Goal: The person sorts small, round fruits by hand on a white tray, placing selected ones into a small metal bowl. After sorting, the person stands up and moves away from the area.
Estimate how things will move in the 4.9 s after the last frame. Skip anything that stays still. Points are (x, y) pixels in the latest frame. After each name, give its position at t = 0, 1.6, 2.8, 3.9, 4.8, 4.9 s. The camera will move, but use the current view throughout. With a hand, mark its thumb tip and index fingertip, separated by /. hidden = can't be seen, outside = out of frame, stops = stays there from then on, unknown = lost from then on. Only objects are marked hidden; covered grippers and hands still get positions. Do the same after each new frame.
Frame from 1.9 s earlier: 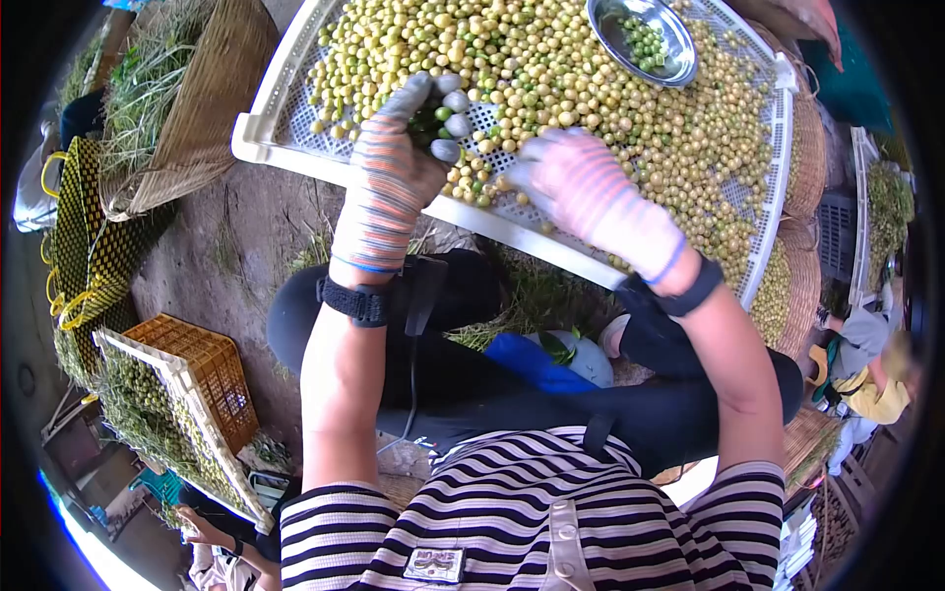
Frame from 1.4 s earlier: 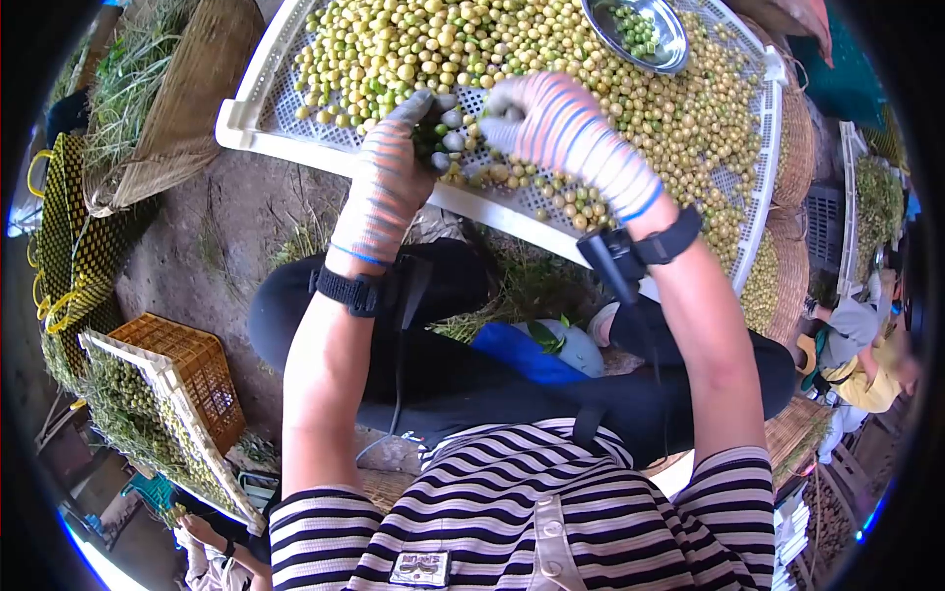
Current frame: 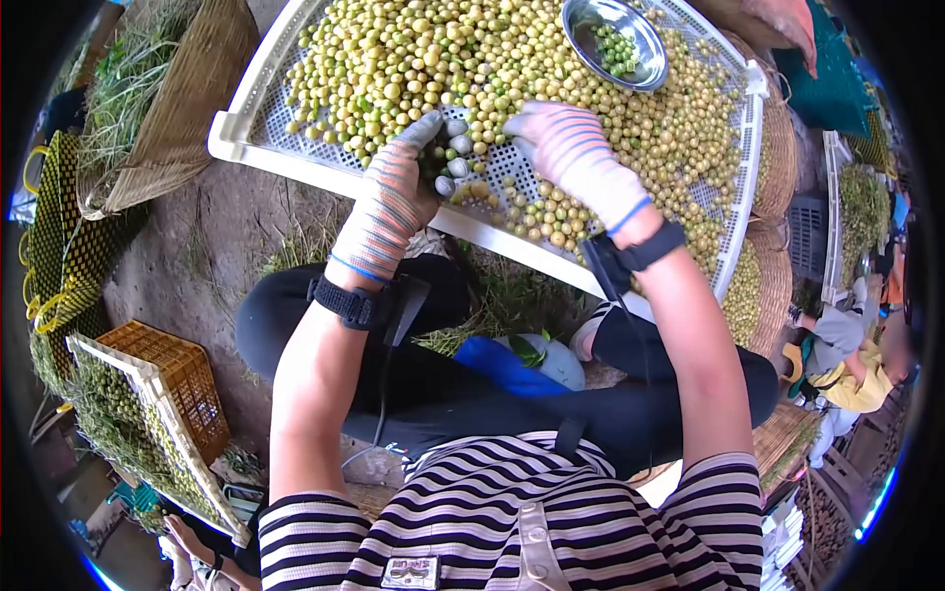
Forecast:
handful of small green fruits: (437, 157) (488, 177) (526, 194) hidden hidden hidden
left hand: (431, 113)/(455, 127) (492, 136)/(512, 150) (548, 159)/(562, 159) (640, 96)/(632, 94) (584, 170)/(575, 145) (590, 190)/(586, 169)
right hand: (526, 137)/(518, 131) (603, 227)/(597, 215) (559, 158)/(564, 152) (622, 174)/(619, 164) (592, 194)/(589, 197) (600, 199)/(596, 202)

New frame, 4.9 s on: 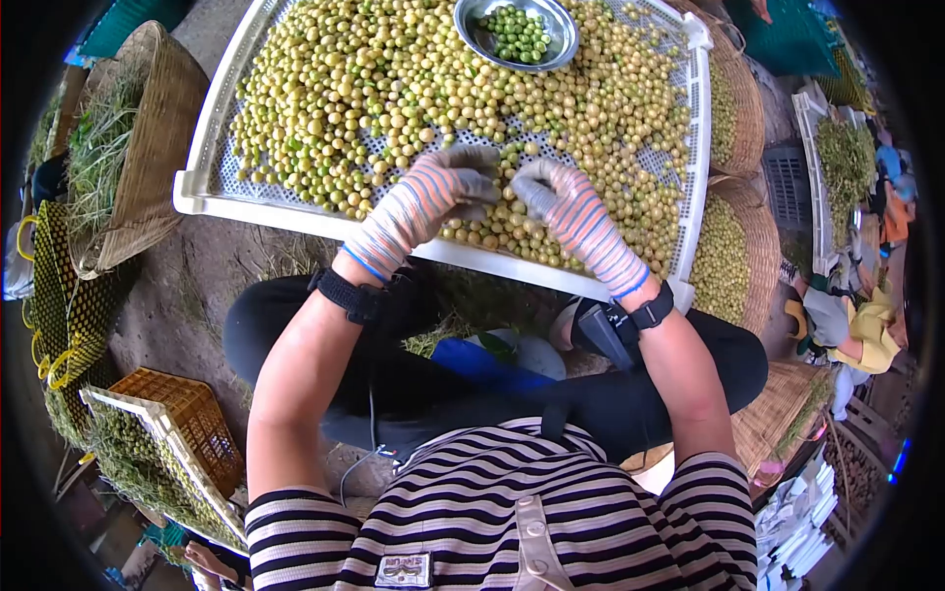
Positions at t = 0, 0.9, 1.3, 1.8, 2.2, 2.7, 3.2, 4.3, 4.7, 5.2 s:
handful of small fruits and stems: hidden hidden (489, 175) (491, 192) (492, 205) hidden hidden (499, 188) (497, 188) (539, 211)
left hand: (495, 183)/(497, 162) (486, 172)/(489, 159) (488, 142)/(508, 156) (488, 204)/(498, 189) (494, 218)/(502, 196) (508, 199)/(509, 183) (531, 190)/(539, 146) (505, 150)/(518, 165) (508, 155)/(522, 166) (558, 172)/(558, 189)
right hand: (513, 189)/(513, 192) (529, 148)/(526, 142) (512, 165)/(510, 147) (583, 217)/(573, 193) (511, 216)/(516, 214) (546, 243)/(559, 239) (625, 188)/(608, 157) (546, 162)/(544, 151) (555, 170)/(552, 164) (564, 178)/(569, 171)

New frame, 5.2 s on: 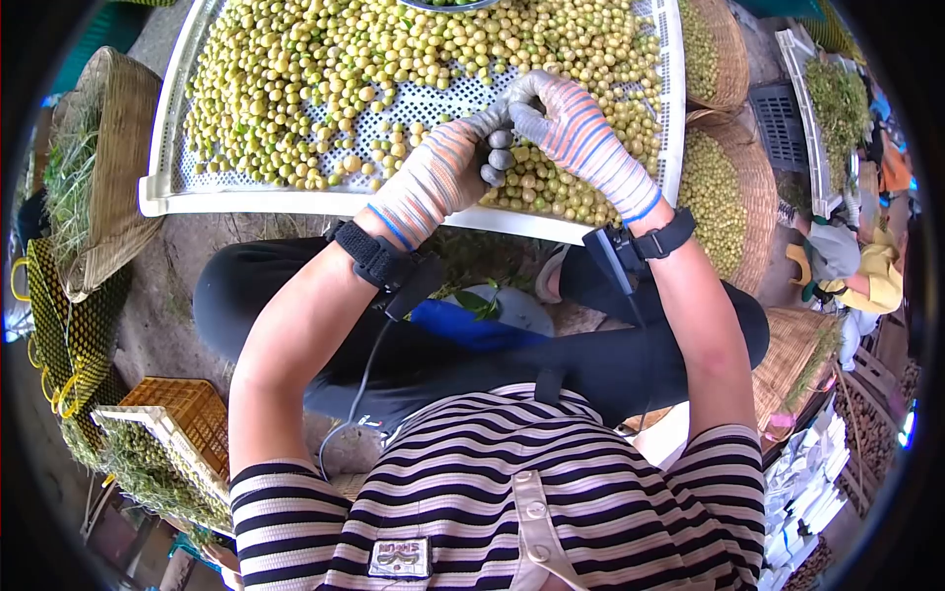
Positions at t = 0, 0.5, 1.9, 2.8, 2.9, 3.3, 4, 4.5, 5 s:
left hand: (501, 107)/(503, 125) (515, 110)/(514, 124) (538, 189)/(530, 176) (525, 139)/(528, 116) (533, 111)/(534, 81) (521, 166)/(523, 136) (517, 137)/(512, 134) (523, 105)/(515, 89) (519, 144)/(516, 136)
right hand: (509, 113)/(516, 105) (530, 113)/(538, 101) (558, 252)/(566, 243) (563, 83)/(562, 85) (566, 65)/(566, 66) (578, 61)/(583, 63) (529, 60)/(538, 54) (534, 105)/(534, 114) (541, 160)/(543, 170)

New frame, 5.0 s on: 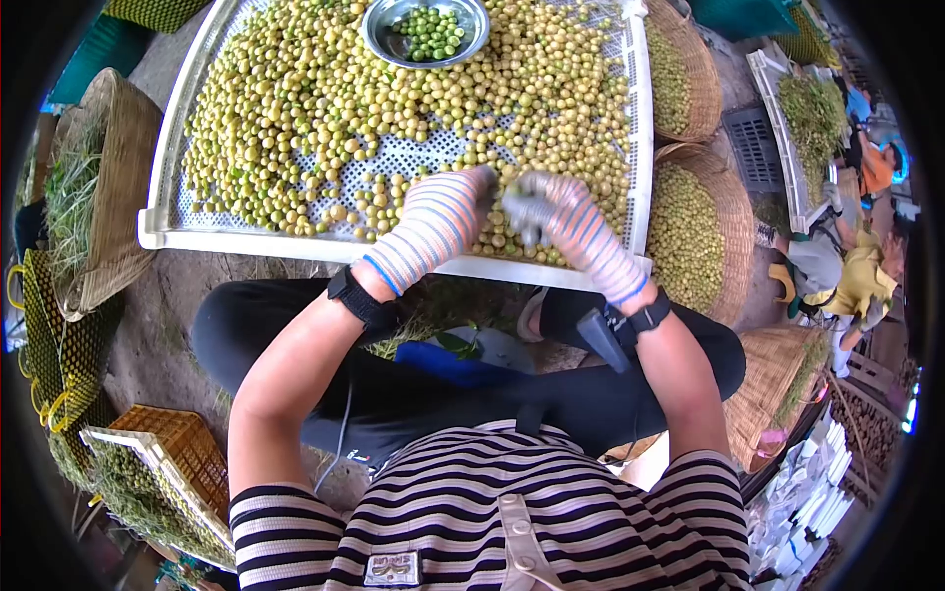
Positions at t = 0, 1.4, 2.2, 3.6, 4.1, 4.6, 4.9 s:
handful of small fruits and stems: hidden hidden (493, 200) (456, 194) hidden hidden hidden
left hand: (490, 194)/(487, 186) (511, 174)/(515, 179) (501, 162)/(522, 178) (447, 153)/(476, 166) (489, 159)/(481, 128) (498, 187)/(496, 160) (502, 178)/(501, 173)
right hand: (508, 209)/(510, 218) (573, 114)/(575, 110) (588, 136)/(585, 135) (484, 160)/(483, 149) (483, 147)/(484, 153) (569, 83)/(573, 83) (575, 148)/(576, 148)

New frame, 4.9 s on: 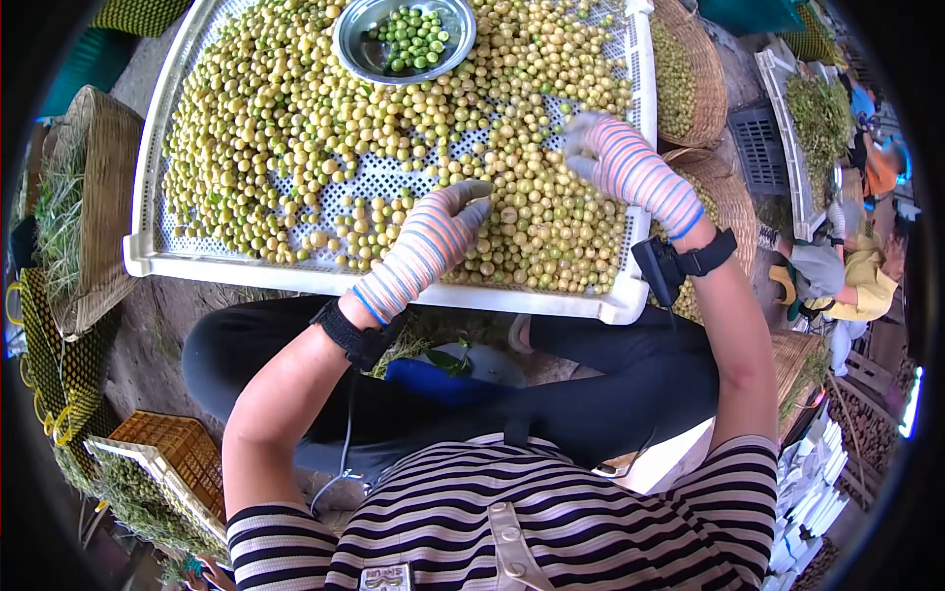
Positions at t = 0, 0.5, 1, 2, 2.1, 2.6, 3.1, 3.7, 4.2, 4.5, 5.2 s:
handful of small fruits and stems: hidden hidden (472, 219) (449, 218) (453, 221) hidden hidden hidden hidden hidden hidden
left hand: (488, 206)/(488, 196) (489, 184)/(492, 183) (482, 174)/(503, 189) (466, 173)/(479, 162) (469, 177)/(480, 166) (476, 162)/(480, 156) (407, 50)/(400, 24) (480, 189)/(488, 200) (510, 198)/(505, 178) (544, 216)/(526, 160) (501, 175)/(506, 114)
right hand: (570, 167)/(571, 165) (561, 142)/(559, 139) (543, 96)/(551, 87) (565, 151)/(556, 145) (560, 131)/(549, 123) (518, 131)/(518, 120) (518, 141)/(522, 137) (502, 198)/(507, 197) (592, 173)/(598, 169) (539, 194)/(541, 193) (556, 205)/(548, 170)

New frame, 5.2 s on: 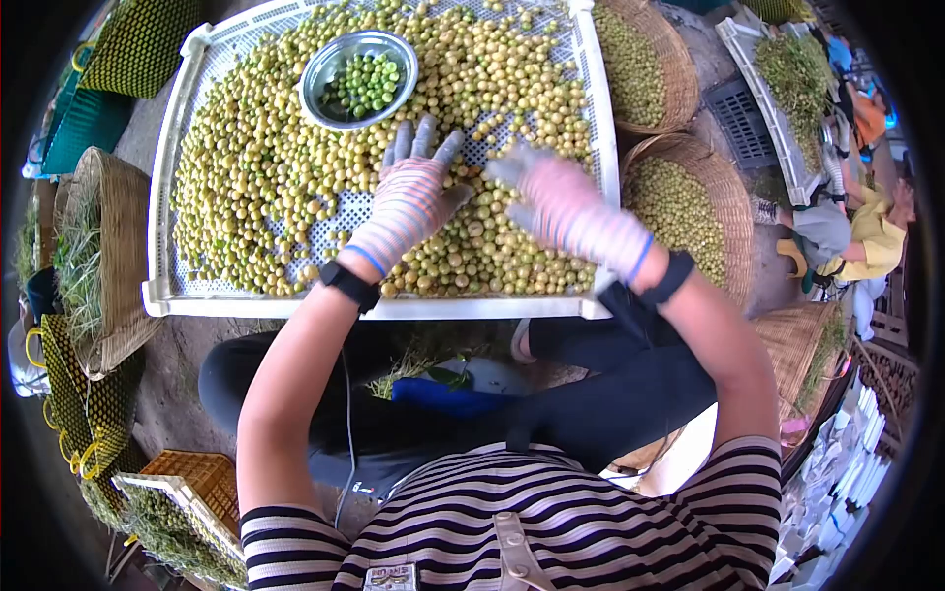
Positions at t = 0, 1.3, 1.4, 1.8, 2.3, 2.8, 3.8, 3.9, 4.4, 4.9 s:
small bunch of fruit stems and scraps: hidden (501, 152) (498, 153) (490, 162) (479, 174) (467, 187) (489, 161) (489, 165) (482, 174) (473, 182)
left hand: (461, 192)/(456, 136) (497, 112)/(517, 127) (499, 117)/(518, 131) (519, 147)/(512, 141) (494, 177)/(489, 175) (483, 148)/(502, 157) (480, 126)/(507, 144) (485, 130)/(508, 146) (479, 134)/(500, 154) (480, 142)/(499, 159)
right hand: (510, 210)/(499, 180) (543, 129)/(538, 121) (546, 136)/(546, 125) (532, 145)/(532, 140) (554, 153)/(551, 149) (508, 130)/(500, 91) (526, 114)/(523, 111) (539, 99)/(536, 95) (536, 82)/(530, 62) (577, 72)/(577, 71)

